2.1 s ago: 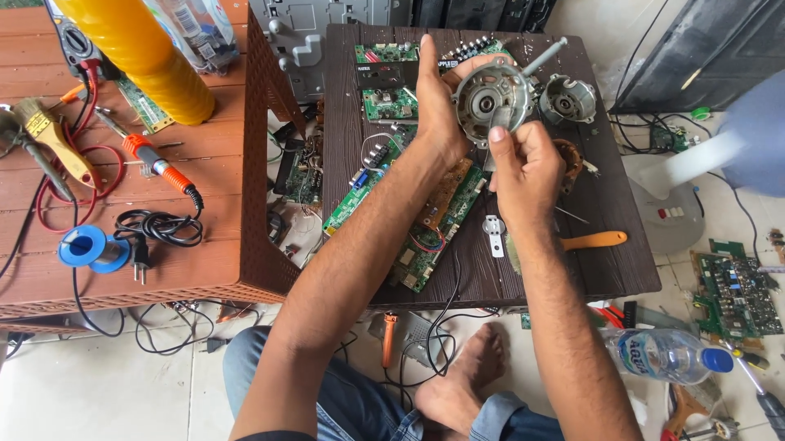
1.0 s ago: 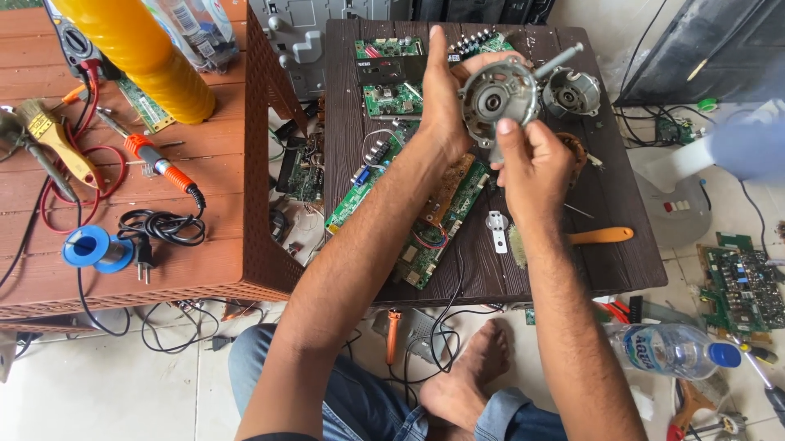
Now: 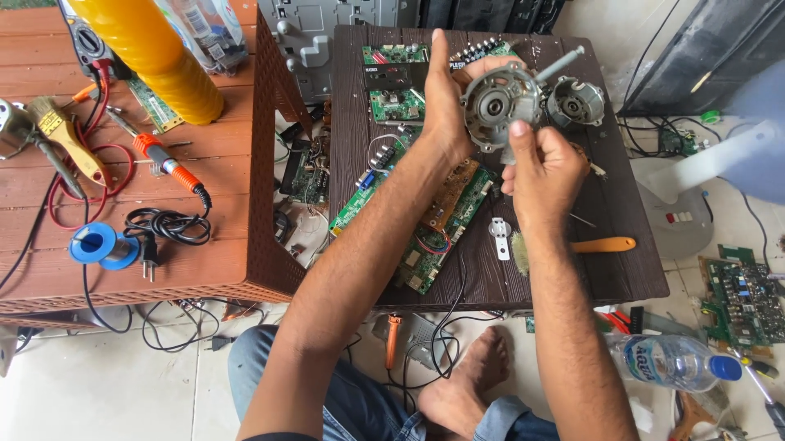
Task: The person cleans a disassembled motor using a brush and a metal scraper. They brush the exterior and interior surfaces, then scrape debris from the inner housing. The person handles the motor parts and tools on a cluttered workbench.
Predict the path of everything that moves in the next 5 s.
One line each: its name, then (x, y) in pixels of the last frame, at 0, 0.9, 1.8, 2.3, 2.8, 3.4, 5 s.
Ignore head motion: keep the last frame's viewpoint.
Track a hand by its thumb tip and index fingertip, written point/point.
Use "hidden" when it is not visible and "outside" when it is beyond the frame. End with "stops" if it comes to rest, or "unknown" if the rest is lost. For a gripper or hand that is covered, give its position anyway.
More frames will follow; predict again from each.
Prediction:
round metal motor housing with protruding rod: (502, 107) (514, 81) (497, 75) (517, 79) (522, 81) (523, 89) hidden
small flat grey metal scraper: (510, 147) (545, 54) (530, 70) hidden hidden hidden hidden
left hand: (433, 37)/(515, 65) (499, 33)/(526, 56) (482, 32)/(502, 34) (506, 46)/(529, 47) (513, 48)/(536, 58) (512, 53)/(536, 66) unknown
right hand: (516, 126)/(524, 163) (540, 73)/(552, 78) (529, 93)/(537, 88) (509, 101)/(529, 93) (512, 97)/(516, 96) (519, 92)/(520, 88) (466, 65)/(457, 60)

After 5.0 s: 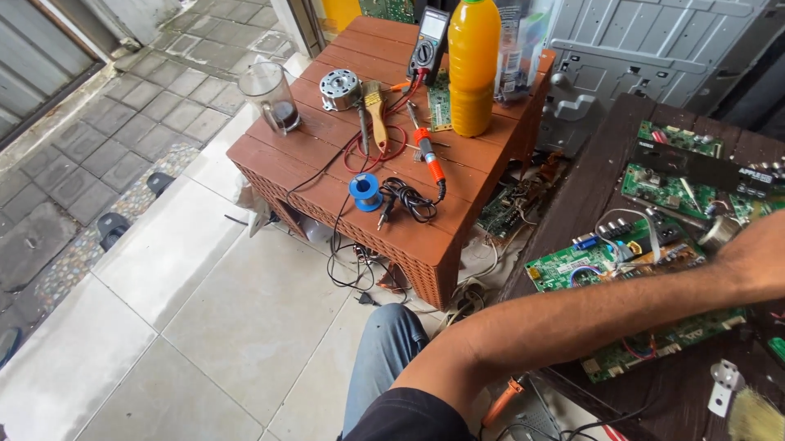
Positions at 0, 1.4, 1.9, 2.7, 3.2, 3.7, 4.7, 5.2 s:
right hand: (773, 185)/(759, 175) outside outside outside outside outside stops

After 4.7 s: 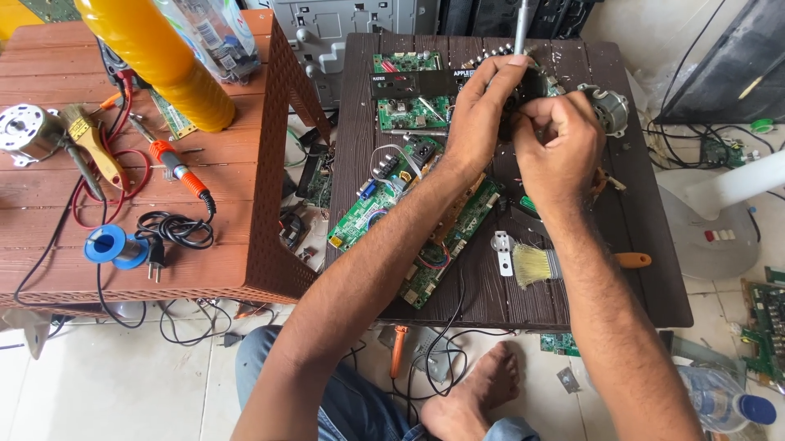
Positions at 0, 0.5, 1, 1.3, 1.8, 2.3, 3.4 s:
round metal motor housing with protruding rod: (520, 93) (522, 94) (530, 101) (531, 105) (530, 105) (534, 111) (538, 110)
left hand: (515, 69)/(532, 66) (517, 70)/(533, 72) (525, 75)/(537, 92) (536, 83)/(546, 99) (533, 79)/(539, 105) stops
right hand: (520, 123)/(524, 122) (522, 125)/(524, 122) (539, 119)/(541, 120) (536, 114)/(537, 116) (534, 117)/(536, 120) (527, 124)/(531, 136) (529, 120)/(533, 119)

